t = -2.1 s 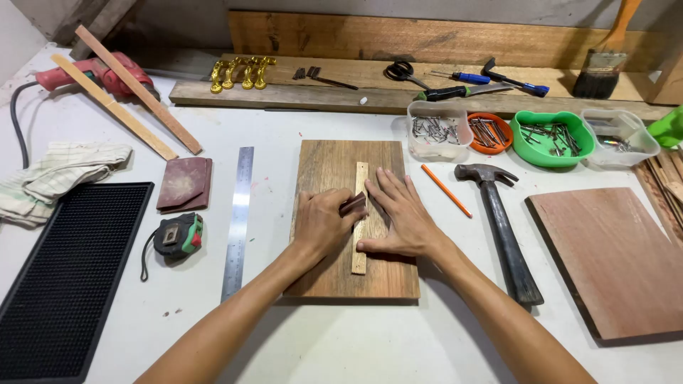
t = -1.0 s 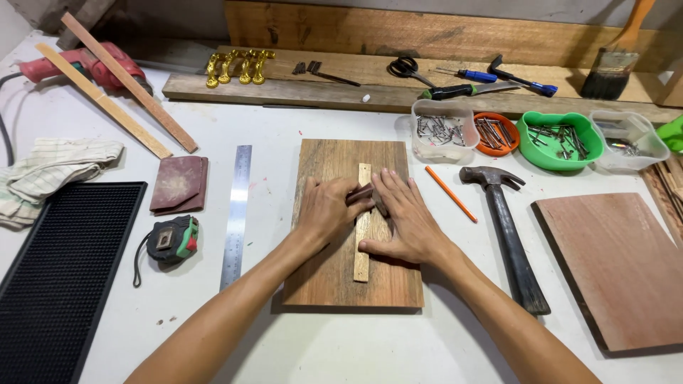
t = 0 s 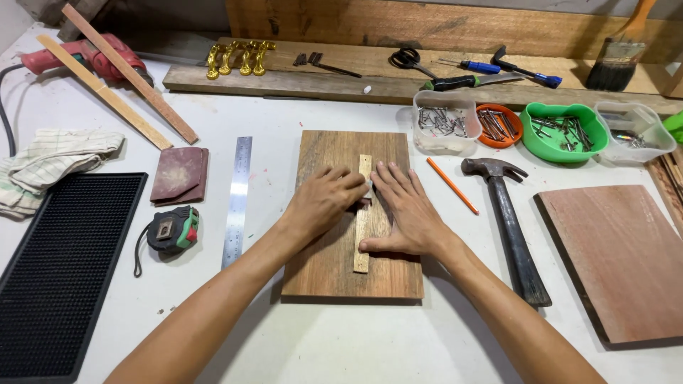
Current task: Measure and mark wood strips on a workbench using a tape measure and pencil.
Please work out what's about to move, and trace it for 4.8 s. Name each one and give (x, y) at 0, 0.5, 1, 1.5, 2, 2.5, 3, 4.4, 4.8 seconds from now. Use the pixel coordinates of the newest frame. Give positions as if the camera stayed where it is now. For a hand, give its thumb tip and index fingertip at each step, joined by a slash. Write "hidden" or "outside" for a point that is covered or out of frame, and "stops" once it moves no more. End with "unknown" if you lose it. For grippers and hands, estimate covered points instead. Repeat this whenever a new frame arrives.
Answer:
folded maroon sandpaper piece: (363, 196) (364, 233) (367, 190) (369, 192) (365, 226) (365, 170) (363, 216) (368, 181) (369, 164)
left hand: (353, 196)/(364, 185) (352, 240)/(362, 225) (364, 197)/(365, 188) (352, 194)/(366, 188) (354, 230)/(364, 216) (362, 178)/(369, 164) (352, 229)/(365, 208) (359, 186)/(371, 174) (353, 172)/(372, 165)
right hand: (362, 251)/(376, 172) (363, 254)/(372, 177) (363, 247)/(383, 168) (364, 251)/(380, 173) (365, 245)/(372, 187) (367, 249)/(380, 159) (365, 250)/(378, 165) (363, 249)/(383, 159) (364, 247)/(388, 157)

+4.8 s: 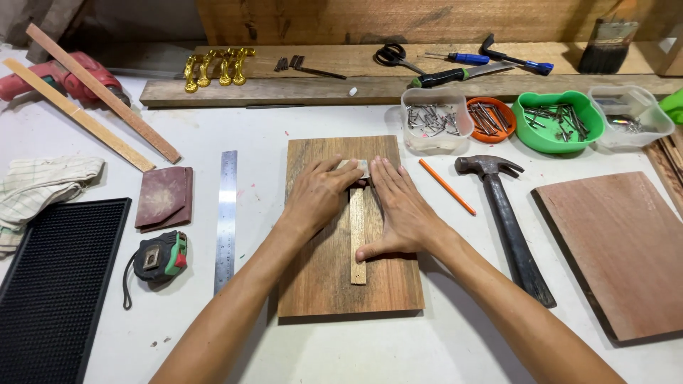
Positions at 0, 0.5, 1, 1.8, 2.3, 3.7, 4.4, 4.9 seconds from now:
folded maroon sandpaper piece: (357, 171) (356, 224) (358, 176) (361, 178) (364, 202) (356, 218) (354, 170) (358, 178)
left hand: (342, 180)/(362, 172) (343, 238)/(357, 222) (347, 182)/(356, 178) (353, 182)/(361, 181) (355, 209)/(364, 199) (368, 230)/(356, 217) (365, 175)/(351, 174) (368, 178)/(354, 178)
right hand: (358, 260)/(377, 162) (360, 262)/(371, 171) (356, 256)/(374, 164) (357, 261)/(377, 164) (356, 254)/(373, 169) (359, 261)/(364, 170) (359, 256)/(373, 163) (360, 256)/(370, 164)

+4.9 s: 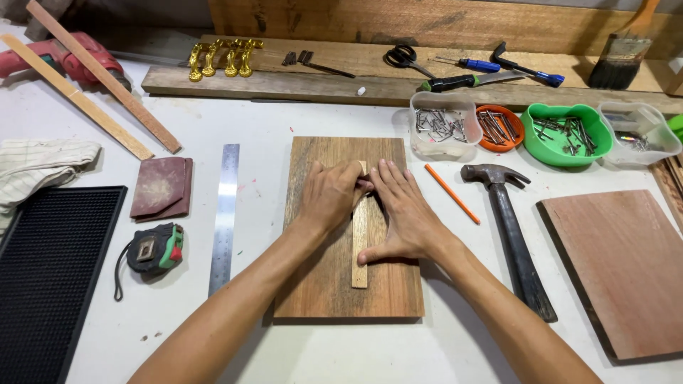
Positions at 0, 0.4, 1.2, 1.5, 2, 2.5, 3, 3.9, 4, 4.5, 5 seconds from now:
folded maroon sandpaper piece: (363, 183) (361, 222) (376, 228) (365, 212) (358, 149) (354, 205) (361, 211) (362, 178) (362, 156) (361, 162) (358, 209)
left hand: (373, 184)/(359, 184) (374, 231)/(356, 224) (382, 235)/(372, 224) (376, 224)/(360, 210) (370, 157)/(357, 151) (369, 212)/(349, 210) (374, 213)/(355, 210) (371, 182)/(353, 177) (374, 161)/(358, 155) (368, 161)/(354, 163) (371, 214)/(352, 214)
right hand: (360, 265)/(376, 170) (361, 267)/(365, 179) (363, 270)/(364, 180) (361, 266)/(376, 173) (358, 263)/(380, 164) (361, 262)/(371, 172) (364, 266)/(374, 177) (360, 261)/(381, 167) (359, 261)/(383, 164) (362, 258)/(375, 164) (364, 261)/(371, 175)

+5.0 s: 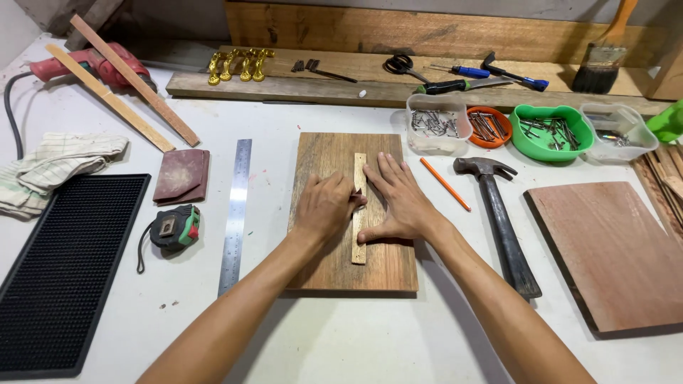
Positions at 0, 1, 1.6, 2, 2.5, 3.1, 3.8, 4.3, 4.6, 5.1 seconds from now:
short thin wood strip: (360, 208) (356, 207) (357, 206) (355, 205) (358, 198) (358, 198) (358, 198) (355, 196) stops
folded maroon sandpaper piece: (354, 194) (358, 171) (359, 158) (358, 199) (423, 217) (471, 245) stops
left hand: (366, 200)/(350, 201) (369, 176)/(351, 176) (370, 162)/(354, 163) (368, 201)/(355, 201) (428, 203)/(428, 199) (461, 234)/(455, 229) (347, 197)/(348, 194) (368, 229)/(344, 220) (350, 222)/(349, 207) (350, 251)/(340, 219)
right hand: (360, 244)/(367, 165) (356, 239)/(373, 156) (358, 235)/(376, 154) (357, 241)/(364, 170) (443, 205)/(439, 179) (482, 234)/(481, 225) (377, 217)/(377, 204) (378, 215)/(362, 194) (372, 217)/(352, 191) (358, 230)/(357, 185)

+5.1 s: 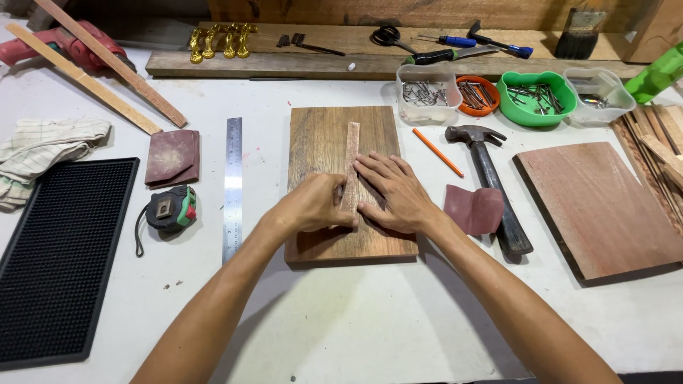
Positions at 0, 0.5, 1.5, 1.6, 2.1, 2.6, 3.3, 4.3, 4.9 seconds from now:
steel ruler: (233, 193) (233, 193) (233, 193) (233, 193) (233, 193) (241, 211) (232, 195) (242, 194) (240, 195)
left hand: (353, 228)/(341, 197) (353, 222)/(344, 175) (215, 227)/(214, 209) (213, 236)/(212, 221) (221, 254)/(206, 245) (237, 253)/(219, 245) (224, 233)/(205, 228) (229, 177)/(223, 137) (229, 180)/(229, 139)
right hand: (360, 206)/(357, 162) (357, 209)/(356, 163) (229, 227)/(212, 194) (237, 227)/(209, 213) (228, 223)/(204, 216) (239, 224)/(226, 217) (232, 205)/(213, 198) (246, 101)/(248, 106) (230, 102)/(249, 109)

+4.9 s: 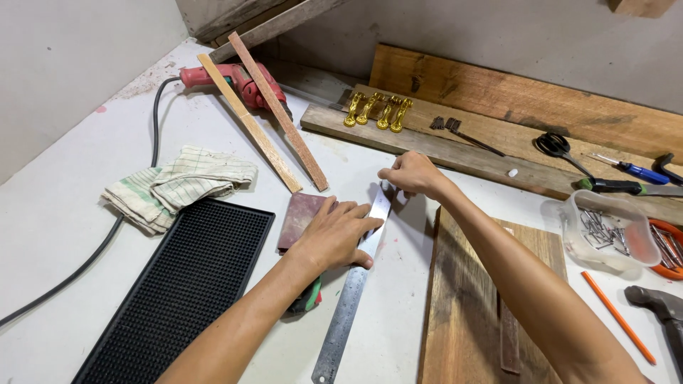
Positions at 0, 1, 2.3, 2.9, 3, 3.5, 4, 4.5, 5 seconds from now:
short thin wood strip: (509, 299) (509, 299) (521, 305) (522, 312) (528, 313) (536, 330) (524, 309) (509, 319) (539, 339)
steel ruler: (356, 275) (451, 332) (403, 311) (365, 361) (365, 362) (357, 369) (357, 369) (357, 369) (345, 381)
left hand: (368, 272)/(379, 223) (548, 344)/(531, 342) (469, 301)/(463, 280) (460, 366)/(446, 326) (457, 369)/(442, 330) (498, 310)/(511, 280) (505, 299)/(498, 291) (484, 318)/(480, 296) outside/(420, 359)
right hand: (382, 175)/(397, 186) (597, 276)/(586, 277) (509, 321)/(531, 302) (508, 322)/(534, 305) (511, 320)/(538, 310) (539, 322)/(557, 309) (542, 321)/(537, 300) (512, 335)/(508, 304) (444, 371)/(440, 350)

